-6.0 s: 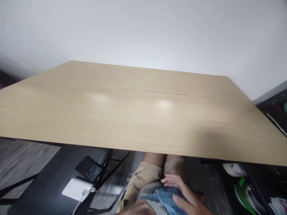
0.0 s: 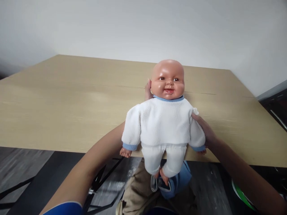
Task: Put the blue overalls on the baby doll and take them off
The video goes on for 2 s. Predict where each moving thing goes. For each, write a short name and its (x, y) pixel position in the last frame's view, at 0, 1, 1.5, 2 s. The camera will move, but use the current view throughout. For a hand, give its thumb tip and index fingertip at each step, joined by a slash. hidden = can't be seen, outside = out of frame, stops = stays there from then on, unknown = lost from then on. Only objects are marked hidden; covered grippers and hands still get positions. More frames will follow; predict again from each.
baby doll in white clothes: (165, 122) (163, 106) stops
right hand: (188, 113)/(182, 116) (180, 107)/(179, 107) (179, 110)/(183, 105) (179, 111)/(183, 105)

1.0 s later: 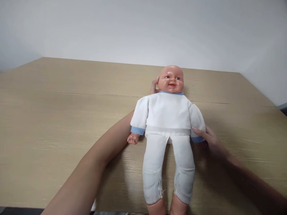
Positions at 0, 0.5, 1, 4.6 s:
baby doll in white clothes: (168, 122) (167, 118) (167, 118) (166, 116)
right hand: (191, 126)/(188, 123) (189, 129)/(192, 118) stops

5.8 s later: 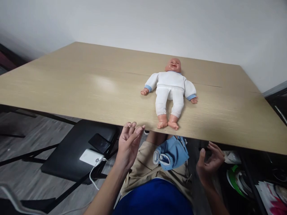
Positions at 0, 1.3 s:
left hand: (141, 130)/(130, 126) (136, 133)/(130, 132)
right hand: (202, 149)/(210, 149) (185, 147)/(187, 145)

